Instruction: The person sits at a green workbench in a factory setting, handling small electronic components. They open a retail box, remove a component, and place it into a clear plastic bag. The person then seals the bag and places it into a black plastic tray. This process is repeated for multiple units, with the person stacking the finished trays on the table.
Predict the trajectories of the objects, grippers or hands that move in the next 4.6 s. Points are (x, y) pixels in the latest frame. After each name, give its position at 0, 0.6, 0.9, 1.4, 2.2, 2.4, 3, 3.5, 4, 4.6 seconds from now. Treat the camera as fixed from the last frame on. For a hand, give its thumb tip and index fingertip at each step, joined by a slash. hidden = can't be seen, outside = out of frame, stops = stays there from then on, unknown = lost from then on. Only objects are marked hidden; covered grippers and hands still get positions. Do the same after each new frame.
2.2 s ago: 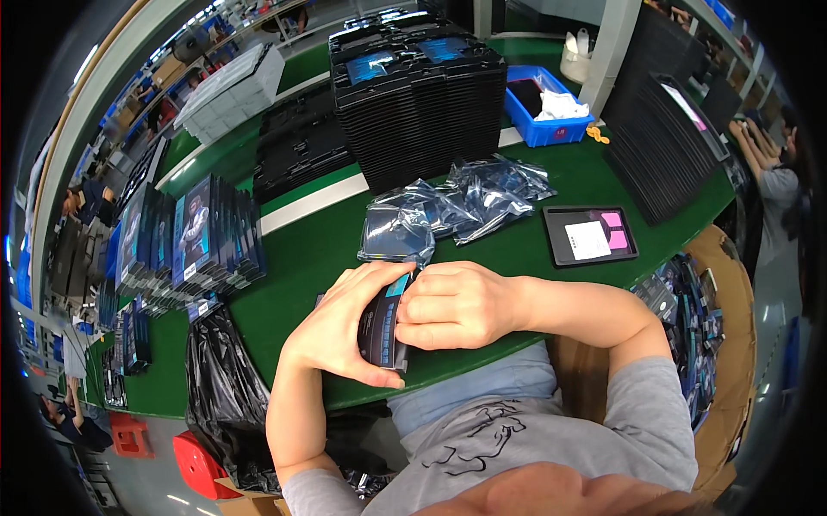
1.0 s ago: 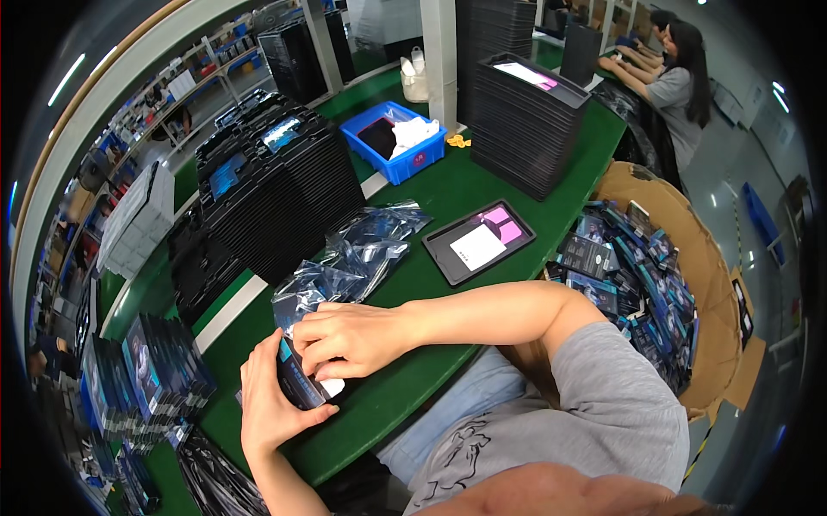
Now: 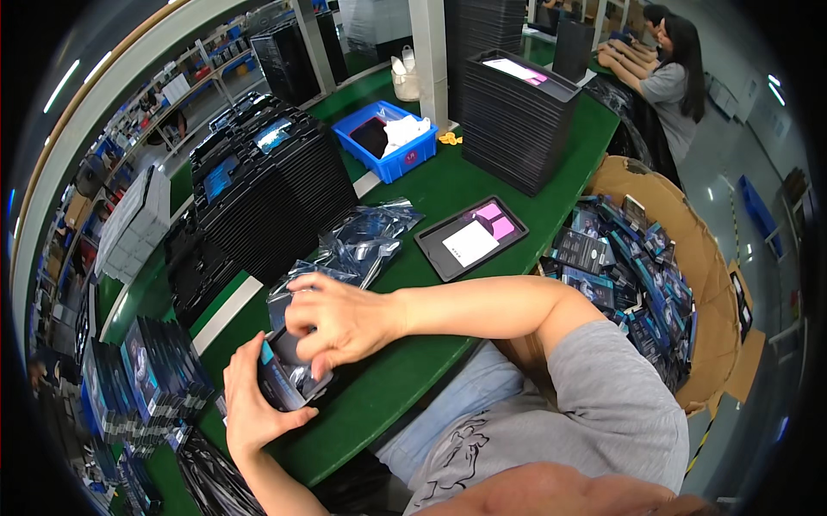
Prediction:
dark printed retail box: (269, 383) (254, 377) (256, 377) (260, 377) (238, 374) (245, 375) (265, 371) stops
black plastic tray with pink pads: (292, 350) (289, 317) (294, 319) (298, 318) (264, 307) (283, 312) (377, 277) (495, 224) (478, 224) (479, 229)
translucent anti-static bag: (304, 375) (291, 342) (297, 340) (302, 326) (294, 338) stops
left hand: (313, 415)/(260, 338) (299, 384)/(244, 321) (304, 382)/(252, 320) (308, 382)/(253, 318) (286, 363)/(209, 316) (302, 369)/(233, 313) (315, 388)/(256, 315) stops
right hand: (320, 379)/(319, 351) (316, 347)/(312, 325) (318, 346)/(318, 325) (317, 311)/(317, 306) (309, 288)/(312, 279) (303, 300)/(300, 276) (399, 213)/(385, 201) (515, 181)/(506, 176) (504, 189)/(491, 186) (507, 194)/(485, 191)

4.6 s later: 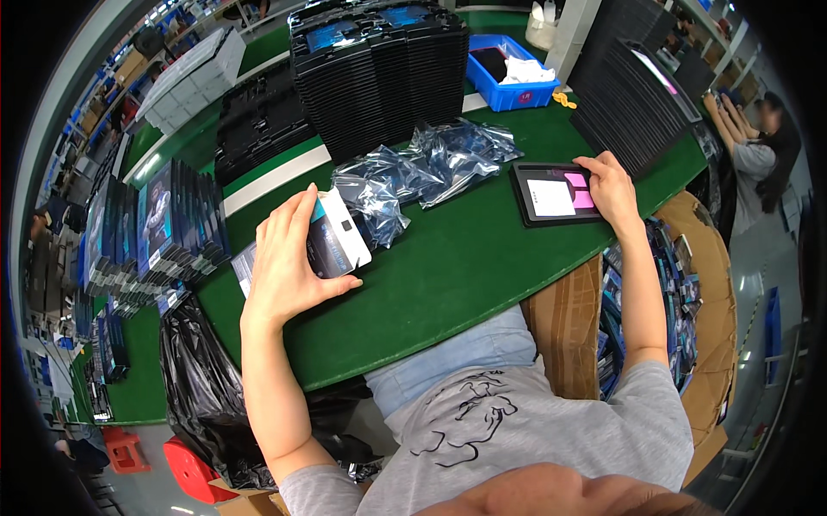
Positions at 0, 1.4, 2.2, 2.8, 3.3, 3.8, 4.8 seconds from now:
translucent anti-static bag: (376, 209) (362, 222) (350, 229) (344, 198) (306, 211) (310, 238) (370, 238)
flat black component with blue print: hidden hidden hidden (337, 207) hidden hidden (378, 233)
left hand: (346, 284)/(313, 186) (369, 270)/(328, 188) (359, 267)/(328, 184) (352, 246)/(271, 178) (262, 214)/(263, 207) (275, 212)/(281, 202) (356, 257)/(334, 216)
right hand: (598, 173)/(579, 161) (433, 270)/(398, 249) (378, 252)/(337, 196) (373, 160)/(361, 173) (352, 241)/(332, 181) (360, 218)/(349, 195) (370, 187)/(381, 189)

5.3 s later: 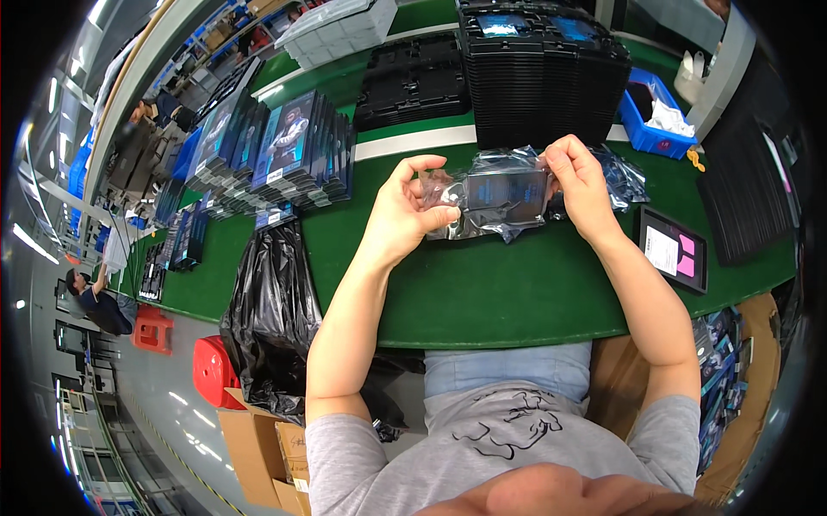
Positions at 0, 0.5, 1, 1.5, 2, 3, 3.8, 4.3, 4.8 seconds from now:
translucent anti-static bag: (486, 203) (485, 200) (478, 201) (492, 229) (483, 252) (470, 273) (474, 271) (470, 275) (474, 279)
flat black component with blue print: (503, 197) (501, 195) (495, 199) (501, 227) (492, 252) (480, 276) stops
left hand: (457, 218)/(443, 165) (438, 184)/(451, 183) (428, 172)/(443, 175) (459, 196)/(450, 157) (484, 219)/(480, 216) (479, 237)/(477, 243) (481, 229)/(479, 238) (485, 238)/(480, 240) (495, 232)/(493, 240)
right hand: (546, 147)/(543, 164) (546, 144)/(543, 160) (540, 149)/(537, 167) (511, 177)/(516, 191) (494, 219)/(506, 216) (481, 252)/(493, 248) (483, 246)/(492, 239) (493, 245)/(503, 239) (494, 243)/(511, 242)

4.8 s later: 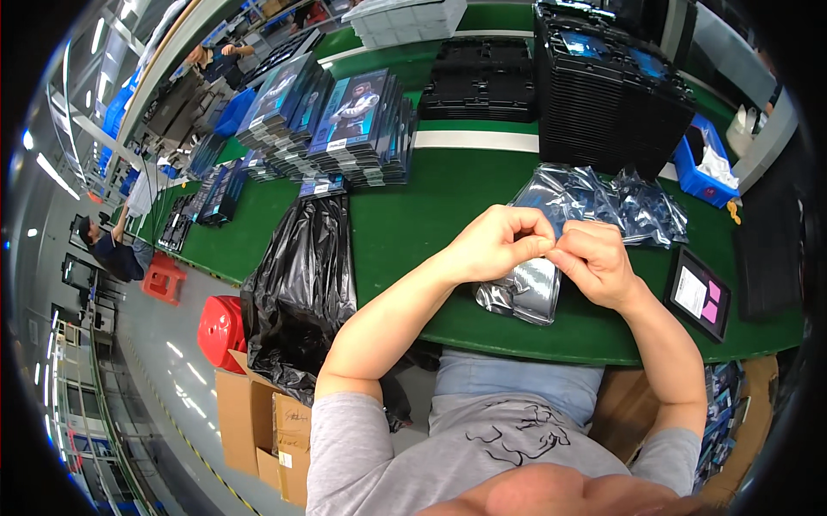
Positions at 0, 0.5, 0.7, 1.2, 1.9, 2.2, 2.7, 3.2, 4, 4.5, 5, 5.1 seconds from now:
translucent anti-static bag: (522, 286) (522, 287) (520, 290) (520, 284) (508, 230) (512, 241) (520, 241) (522, 243) (523, 255) (519, 252) (526, 232) (529, 234)
flat black component with blue print: (534, 286) (533, 287) (531, 289) (534, 284) (515, 225) (521, 231) (531, 229) (534, 230) (536, 248) (534, 239) (534, 225) (535, 226)
left hand: (550, 244)/(546, 251) (551, 243)/(545, 250) (552, 245)/(547, 253) (545, 237)/(541, 244) (498, 189)/(493, 187) (519, 208)/(511, 202) (524, 213)/(516, 205) (525, 217)/(518, 211) (527, 224)/(515, 215) (529, 224)/(523, 216) (521, 218)/(515, 198) (525, 225)/(521, 210)
right hand: (548, 254)/(564, 257) (547, 254)/(561, 259) (547, 256)/(563, 260) (546, 267)/(567, 265) (563, 226)/(556, 219) (548, 229)/(552, 228) (556, 227)/(556, 231) (556, 234)/(556, 233) (554, 250)/(555, 259) (546, 244)/(552, 237) (555, 215)/(559, 223) (556, 214)/(561, 223)

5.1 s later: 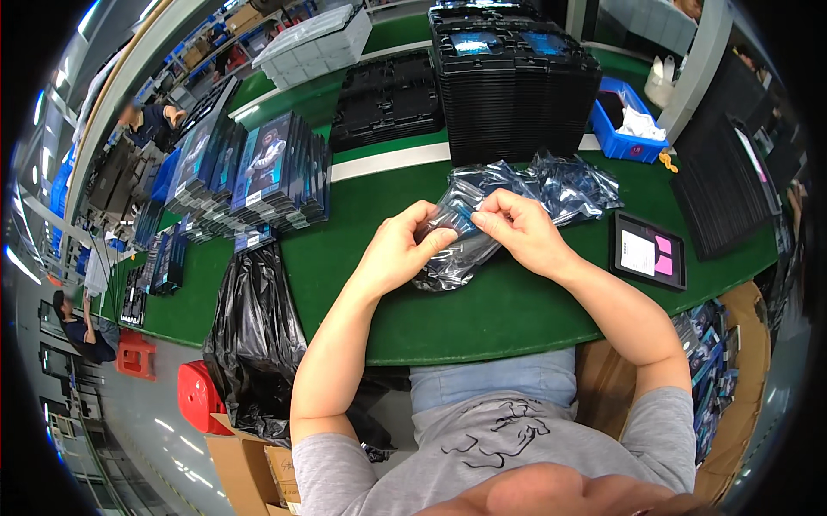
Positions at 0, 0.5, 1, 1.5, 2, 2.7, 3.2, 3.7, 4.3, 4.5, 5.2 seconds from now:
translucent anti-static bag: (452, 241) (440, 249) (450, 237) (438, 256) (442, 255) (441, 242) (442, 237) (448, 253) (420, 250) (359, 198) (446, 252)
flat black component with blue print: (457, 232) (449, 239) (457, 223) (452, 249) (458, 244) (451, 234) (450, 227) (456, 243) (478, 212) (467, 247) (424, 280)
translucent anti-static bag with component: (485, 183) (485, 183) (485, 183) (485, 183) (485, 183) (485, 183) (485, 183) (485, 183) (485, 183) (485, 183) (465, 195)
left hand: (447, 234)/(441, 220) (438, 218)/(440, 218) (446, 221)/(450, 211) (440, 265)/(430, 231) (440, 266)/(433, 231) (447, 248)/(442, 207) (445, 246)/(433, 210) (443, 268)/(436, 222) (411, 254)/(403, 219) (363, 200)/(340, 178) (447, 257)/(451, 223)
right hand: (474, 216)/(482, 223) (477, 255)/(482, 230) (474, 226)/(492, 230) (464, 245)/(472, 249) (465, 232)/(466, 239) (474, 226)/(474, 222) (473, 213)/(468, 230) (470, 235)/(481, 250) (498, 194)/(502, 208) (479, 225)/(488, 234) (480, 209)/(465, 190)

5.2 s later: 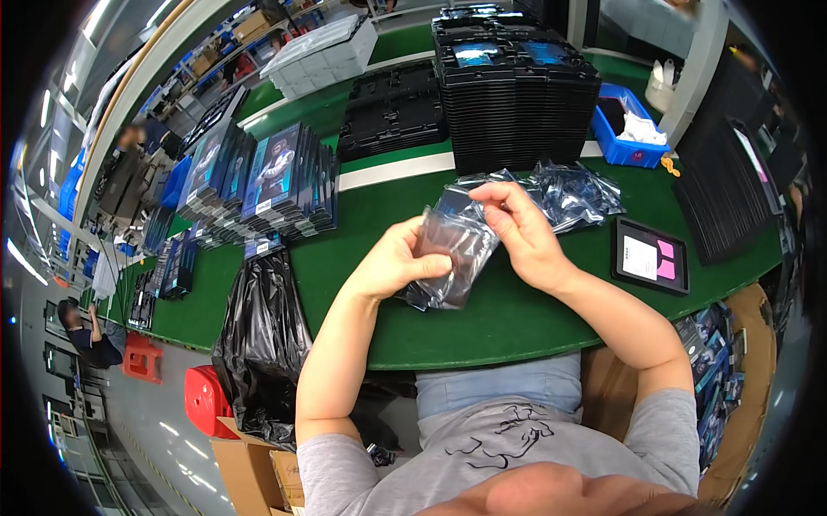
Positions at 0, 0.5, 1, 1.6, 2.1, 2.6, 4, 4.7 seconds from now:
translucent anti-static bag: (452, 258) (372, 214) (251, 408) hidden hidden hidden hidden hidden
translucent anti-static bag with component: (470, 203) (456, 215) (458, 214) (471, 188) (479, 210) (466, 229) (470, 287) (476, 285)
left hand: (452, 263)/(457, 230) (376, 221)/(356, 209) (261, 394)/(261, 400) (249, 357)/(239, 353) (481, 211)/(479, 161) (453, 212)/(452, 213) (474, 258)/(471, 256) (483, 248)/(479, 256)
right hand: (485, 216)/(471, 198) (489, 255)/(466, 212) (485, 244)/(471, 220) (516, 174)/(497, 169) (512, 189)/(485, 201) (491, 209)/(482, 208) (486, 261)/(496, 256) (489, 250)/(499, 247)

